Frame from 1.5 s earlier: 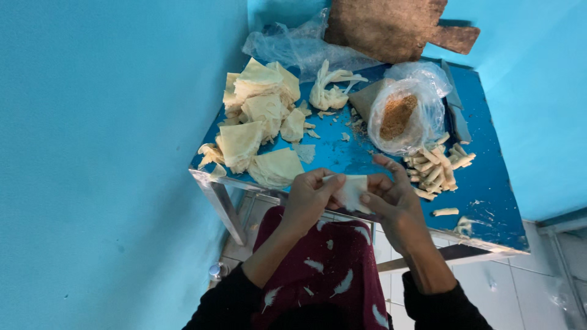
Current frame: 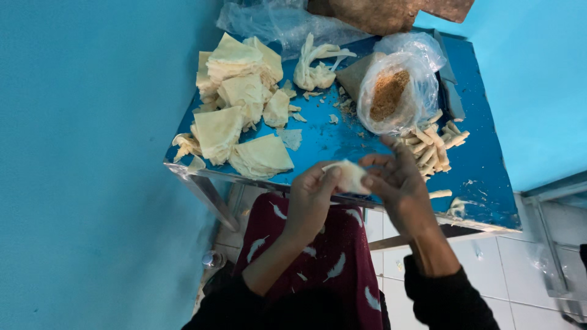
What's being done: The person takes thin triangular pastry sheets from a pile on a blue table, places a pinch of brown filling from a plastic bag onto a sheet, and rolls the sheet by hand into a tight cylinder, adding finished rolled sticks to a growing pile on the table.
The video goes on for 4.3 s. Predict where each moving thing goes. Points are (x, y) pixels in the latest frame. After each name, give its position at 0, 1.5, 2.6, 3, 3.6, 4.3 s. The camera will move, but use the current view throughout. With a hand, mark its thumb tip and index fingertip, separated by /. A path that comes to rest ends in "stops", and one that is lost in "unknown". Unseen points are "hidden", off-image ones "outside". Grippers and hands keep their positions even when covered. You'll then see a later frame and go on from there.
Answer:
left hand: (337, 168)/(348, 168) (325, 203)/(331, 188) (324, 204)/(338, 189) (322, 206)/(337, 191) (323, 202)/(336, 190) (325, 202)/(332, 194)
right hand: (366, 179)/(382, 139) (378, 184)/(339, 168) (369, 190)/(340, 160) (370, 185)/(332, 173) (363, 168)/(333, 162) (406, 116)/(393, 96)

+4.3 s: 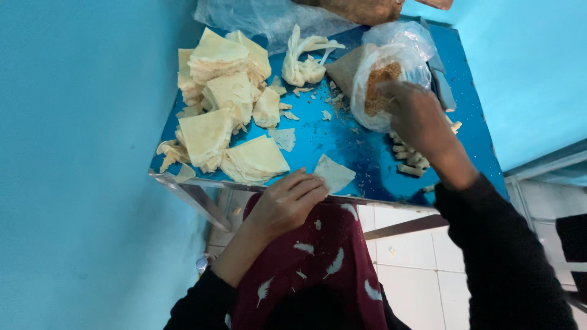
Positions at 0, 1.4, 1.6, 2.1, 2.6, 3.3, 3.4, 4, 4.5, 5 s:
thin triangular pastry sheet: (333, 174) (328, 173) (328, 173) (328, 173) (328, 172) (320, 168) stops
left hand: (318, 198)/(325, 190) (309, 191)/(313, 186) (304, 194)/(311, 186) (303, 189)/(308, 177) (320, 192)/(320, 177) (315, 172)/(315, 169) (313, 172)/(315, 166) (312, 160)/(307, 161) (307, 175)/(307, 170) (327, 183)/(307, 150)
right hand: (394, 106)/(381, 86) (368, 117)/(380, 84) (328, 178)/(327, 147) (353, 171)/(352, 144) (351, 173)/(346, 142) (325, 170)/(309, 131) (325, 169)/(308, 129) (324, 163)/(312, 126) (334, 173)/(321, 144) (342, 191)/(327, 157)

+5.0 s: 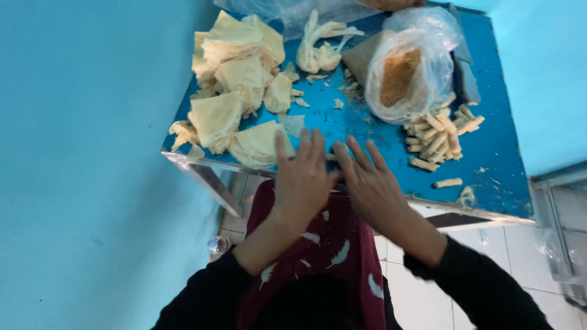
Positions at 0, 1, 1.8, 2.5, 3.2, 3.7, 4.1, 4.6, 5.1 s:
thin triangular pastry sheet: hidden (272, 141) (339, 157) (355, 146) (341, 153) (339, 151) (336, 163) (338, 164) (344, 168)
left hand: (341, 174)/(322, 140) (260, 172)/(267, 150) (330, 177)/(328, 168) (336, 146)/(335, 138) (343, 160)/(334, 148) (343, 167)/(334, 149) (338, 161)/(326, 143) (340, 166)/(330, 146) (341, 169)/(328, 153)
right hand: (356, 184)/(342, 148) (287, 139)/(287, 109) (356, 165)/(358, 141) (361, 139)/(368, 111) (352, 153)/(360, 130) (346, 160)/(360, 135) (344, 170)/(360, 139) (349, 169)/(363, 141) (353, 168)/(367, 140)

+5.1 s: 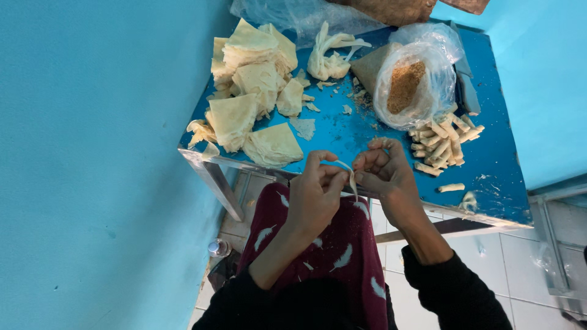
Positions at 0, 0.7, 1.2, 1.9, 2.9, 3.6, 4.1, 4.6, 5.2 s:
thin triangular pastry sheet: (349, 174) (346, 177) (346, 178) (342, 162) (352, 173) stops
left hand: (346, 174)/(334, 159) (345, 177)/(335, 160) (345, 174)/(335, 165) (307, 157)/(310, 141) (331, 199)/(338, 185) (337, 196)/(343, 184) stops
right hand: (358, 174)/(371, 147) (353, 177)/(365, 149) (361, 176)/(363, 154) (352, 170)/(348, 147) (494, 208)/(467, 189) (383, 163)/(362, 149) (380, 166)/(350, 152) (395, 181)/(362, 176) (399, 186)/(363, 172)

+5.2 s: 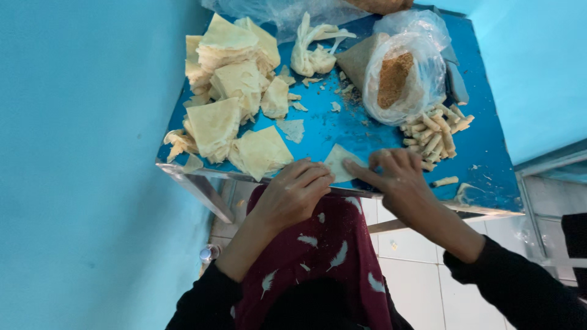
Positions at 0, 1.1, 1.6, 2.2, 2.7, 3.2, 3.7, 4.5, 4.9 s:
thin triangular pastry sheet: (342, 164) (338, 164) (338, 164) (341, 161) (337, 160) (331, 155) (332, 152) (333, 166) (332, 162)
left hand: (327, 192)/(331, 180) (322, 177)/(308, 169) (316, 172)/(308, 170) (333, 178)/(332, 158) (325, 184)/(333, 169) (319, 163)/(323, 161) (322, 170)/(324, 162) (319, 180)/(323, 173) (342, 180)/(324, 148)
right hand: (388, 178)/(351, 166) (380, 116)/(397, 82) (350, 169)/(344, 136) (342, 184)/(358, 124) (357, 176)/(355, 139) (335, 162)/(325, 126) (343, 163)/(339, 135) (342, 181)/(343, 139) (354, 186)/(340, 153)

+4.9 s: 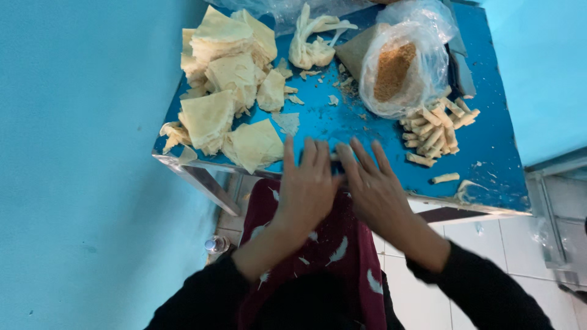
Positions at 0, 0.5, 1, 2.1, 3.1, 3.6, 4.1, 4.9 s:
thin triangular pastry sheet: (256, 144) (261, 141) (277, 139) (337, 139) (348, 154) (349, 161) stops
left hand: (346, 175)/(327, 142) (262, 146)/(257, 133) (273, 125)/(276, 127) (323, 140)/(325, 128) (326, 187)/(331, 172) (324, 188)/(329, 172) (330, 186)/(334, 169) (332, 185)/(335, 170)
right hand: (358, 181)/(344, 148) (429, 111)/(450, 92) (307, 142)/(319, 95) (348, 140)/(369, 79) (508, 189)/(480, 164) (522, 209)/(497, 191) (364, 159)/(334, 143) (383, 79)/(393, 54)

